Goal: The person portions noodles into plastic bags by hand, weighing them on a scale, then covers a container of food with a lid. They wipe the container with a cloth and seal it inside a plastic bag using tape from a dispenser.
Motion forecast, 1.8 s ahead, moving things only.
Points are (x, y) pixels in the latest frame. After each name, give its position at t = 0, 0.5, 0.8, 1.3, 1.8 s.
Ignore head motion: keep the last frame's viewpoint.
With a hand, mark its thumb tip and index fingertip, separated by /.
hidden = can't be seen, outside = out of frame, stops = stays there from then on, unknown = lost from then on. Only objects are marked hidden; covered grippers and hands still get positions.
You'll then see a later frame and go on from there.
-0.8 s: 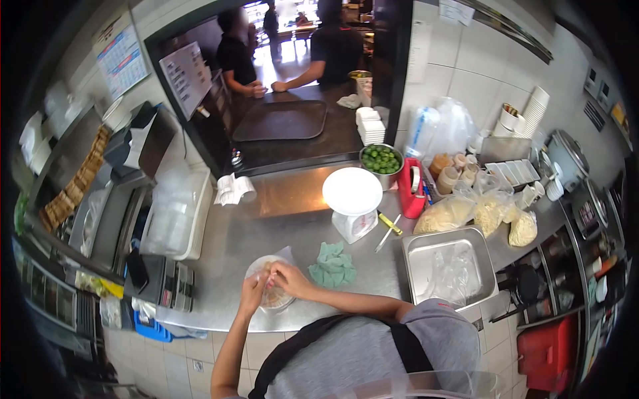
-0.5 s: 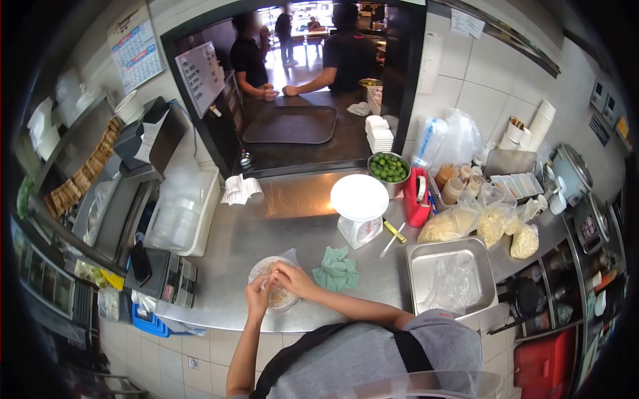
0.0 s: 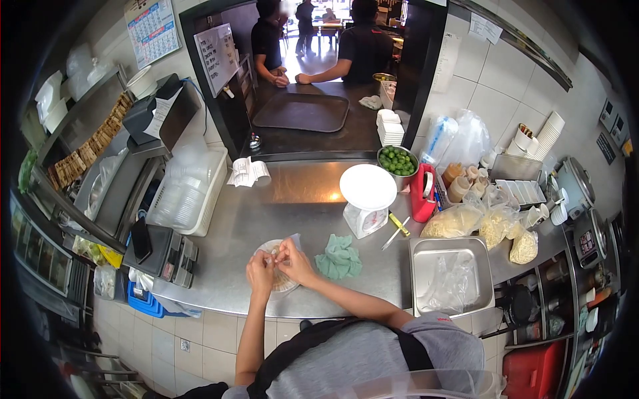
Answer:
left hand: (273, 258)/(270, 259) (273, 263)/(271, 264) (270, 265)/(271, 269) (266, 260)/(266, 257) (332, 268)/(333, 266)
right hand: (278, 262)/(284, 249) (280, 264)/(282, 257) (276, 271)/(281, 265) (281, 277)/(281, 272) (344, 265)/(344, 264)

